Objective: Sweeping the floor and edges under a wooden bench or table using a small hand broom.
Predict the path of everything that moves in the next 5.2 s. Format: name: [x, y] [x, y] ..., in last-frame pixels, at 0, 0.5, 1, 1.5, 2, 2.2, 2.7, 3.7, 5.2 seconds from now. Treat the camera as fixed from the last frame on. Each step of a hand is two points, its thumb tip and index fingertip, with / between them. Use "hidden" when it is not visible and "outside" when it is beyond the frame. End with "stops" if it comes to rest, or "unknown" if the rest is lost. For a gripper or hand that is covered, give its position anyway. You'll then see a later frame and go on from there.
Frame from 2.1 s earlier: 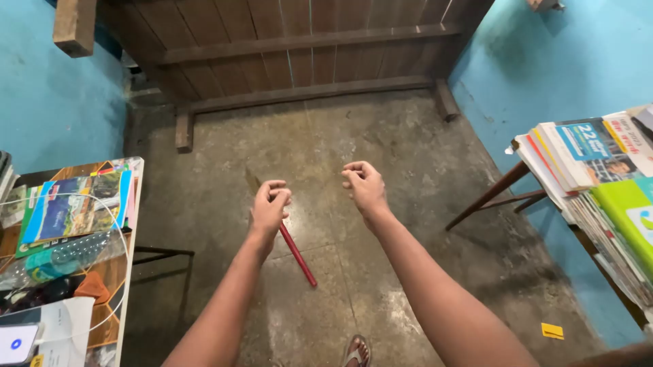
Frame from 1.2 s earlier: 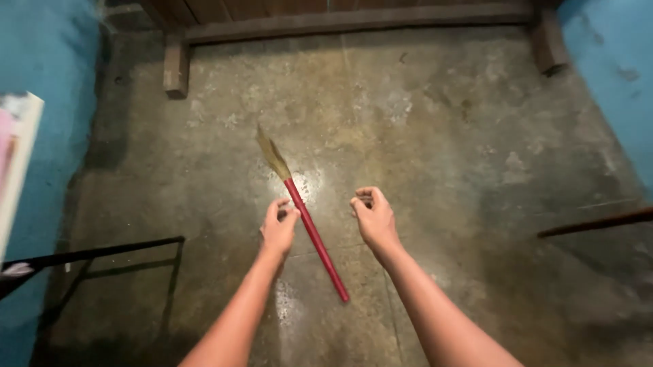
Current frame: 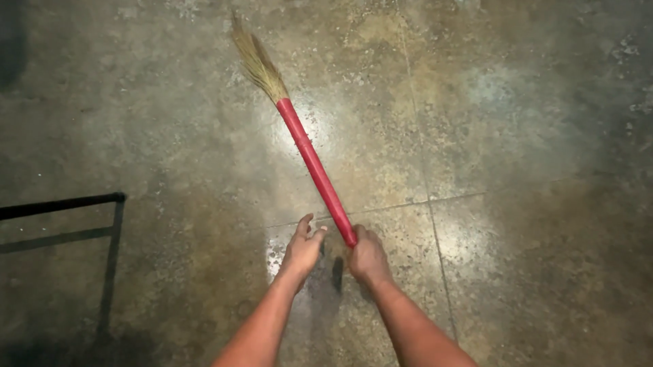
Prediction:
grass hand broom with red handle: [307, 151] [313, 161] [346, 132] outside hidden hidden hidden hidden hidden
left hand: [324, 228]/[308, 213] [324, 230]/[310, 216] [370, 220]/[361, 203] [577, 160]/[539, 120] unknown
right hand: [350, 246]/[353, 229] [337, 244]/[344, 243] [393, 224]/[367, 267] unknown

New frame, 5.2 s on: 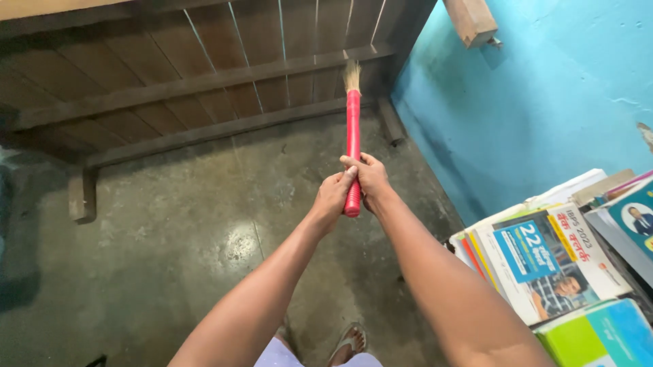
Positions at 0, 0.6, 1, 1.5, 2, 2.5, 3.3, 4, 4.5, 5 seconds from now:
grass hand broom with red handle: [353, 131] [357, 108] [372, 105] [373, 127] [375, 144] [379, 148] [378, 145] [397, 150] [373, 145] [371, 140]
left hand: [351, 169]/[360, 183] [349, 139]/[358, 146] [367, 129]/[375, 133] [368, 146]/[373, 151] [375, 156]/[376, 163] [377, 166]/[369, 168] [371, 173]/[373, 173] [381, 174]/[383, 173] [384, 187]/[379, 182] [386, 168]/[387, 167]
right hand: [344, 157]/[348, 156] [347, 133]/[350, 131] [365, 123]/[365, 125] [368, 142]/[367, 142] [368, 164]/[368, 165] [372, 173]/[370, 174] [371, 174]/[371, 172] [381, 179]/[386, 176] [383, 191]/[384, 184] [389, 173]/[386, 167]

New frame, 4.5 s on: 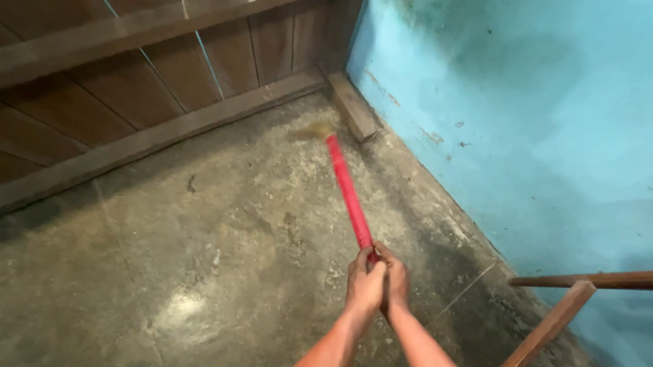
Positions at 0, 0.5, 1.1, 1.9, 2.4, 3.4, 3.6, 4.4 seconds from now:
grass hand broom with red handle: [342, 173] [337, 165] [353, 166] [343, 187] [365, 161] [377, 191] [388, 204] [412, 215]
left hand: [379, 261]/[367, 246] [380, 226]/[377, 216] [381, 240]/[375, 228] [392, 256]/[393, 249] [393, 250]/[387, 241] [391, 268]/[389, 263] [394, 269]/[389, 263] [402, 279]/[402, 272]
right hand: [376, 260]/[374, 242] [382, 222]/[373, 210] [376, 237]/[376, 223] [387, 251]/[384, 237] [387, 239]/[394, 226] [382, 263]/[388, 253] [384, 263]/[393, 255] [396, 272]/[403, 266]

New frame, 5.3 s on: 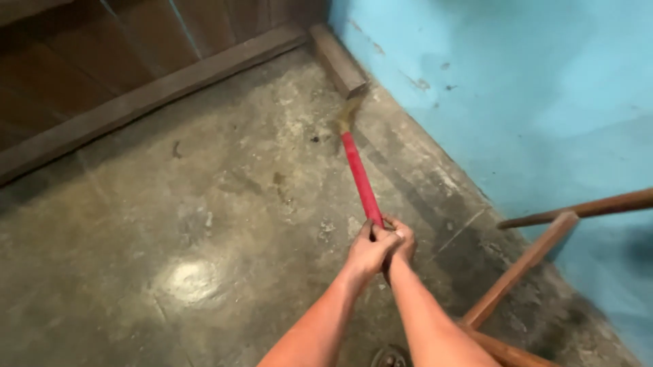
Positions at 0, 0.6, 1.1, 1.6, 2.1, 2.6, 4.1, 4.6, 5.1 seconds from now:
grass hand broom with red handle: [355, 163] [365, 175] [367, 181] [406, 185] [346, 186] [368, 199] [399, 157] [344, 158] [349, 152]
left hand: [398, 233]/[376, 216] [398, 238]/[390, 230] [395, 239]/[388, 229] [395, 261]/[392, 244] [370, 266]/[363, 256] [378, 264]/[382, 257] [386, 250]/[372, 239] [370, 246]/[353, 240] [348, 239]/[336, 230]
right hand: [374, 222]/[382, 214] [381, 230]/[386, 220] [385, 229]/[382, 221] [387, 249]/[398, 241] [365, 262]/[369, 249] [380, 255]/[375, 252] [396, 225]/[409, 209] [367, 241]/[375, 223] [362, 230]/[374, 213]

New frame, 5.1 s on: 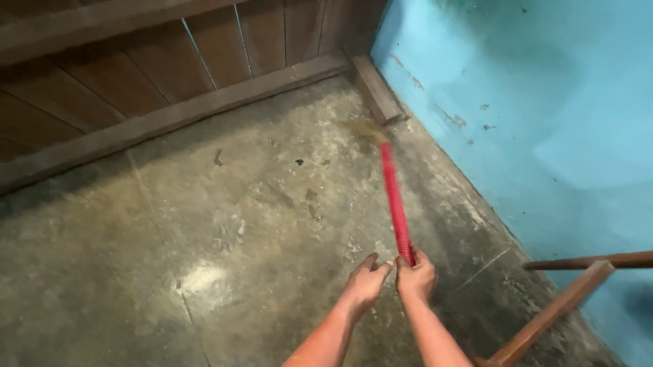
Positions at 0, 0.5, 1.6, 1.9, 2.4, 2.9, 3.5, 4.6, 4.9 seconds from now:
grass hand broom with red handle: [392, 180] [362, 163] [359, 161] [408, 135] [365, 147] [360, 136] [360, 131] [342, 144] [327, 141]
left hand: [389, 262]/[373, 252] [369, 240]/[358, 233] [416, 211]/[408, 210] [421, 213]/[416, 204] [397, 201]/[390, 198] [384, 191]/[382, 187] [390, 188]/[390, 184] [369, 179]/[371, 182] [367, 183]/[366, 185]
right hand: [397, 255]/[409, 241] [375, 238]/[385, 223] [405, 215]/[399, 206] [415, 207]/[419, 196] [396, 205]/[390, 198] [387, 192]/[381, 185] [387, 190]/[386, 181] [367, 183]/[368, 176] [368, 189]/[364, 183]

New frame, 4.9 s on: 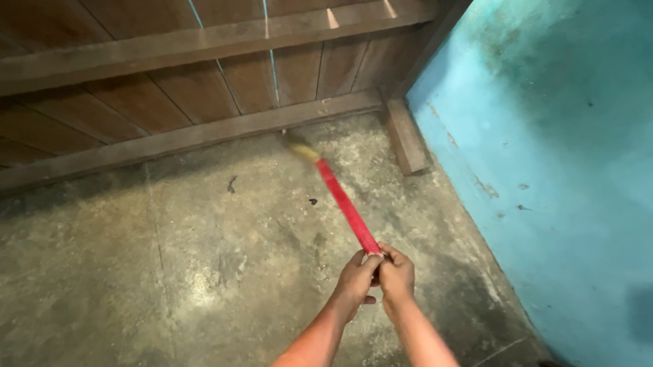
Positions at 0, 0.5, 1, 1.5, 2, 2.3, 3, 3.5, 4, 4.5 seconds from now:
grass hand broom with red handle: [338, 192] [330, 211] [360, 239] [380, 245] [359, 253] [365, 243] [356, 255] [366, 251] [368, 248] [346, 246]
left hand: [377, 255]/[375, 251] [370, 273]/[376, 277] [389, 327]/[374, 315] [404, 336]/[401, 332] [374, 342]/[370, 332] [376, 338]/[378, 320] [369, 311]/[376, 311] [378, 310]/[384, 306] [376, 312]/[380, 306] [373, 322]/[373, 310]
right hand: [376, 255]/[372, 245] [373, 276]/[369, 260] [377, 327]/[381, 309] [394, 330]/[390, 314] [368, 332]/[369, 317] [382, 327]/[374, 312] [376, 304]/[371, 293] [385, 302]/[375, 291] [381, 301]/[373, 294] [374, 310]/[366, 298]

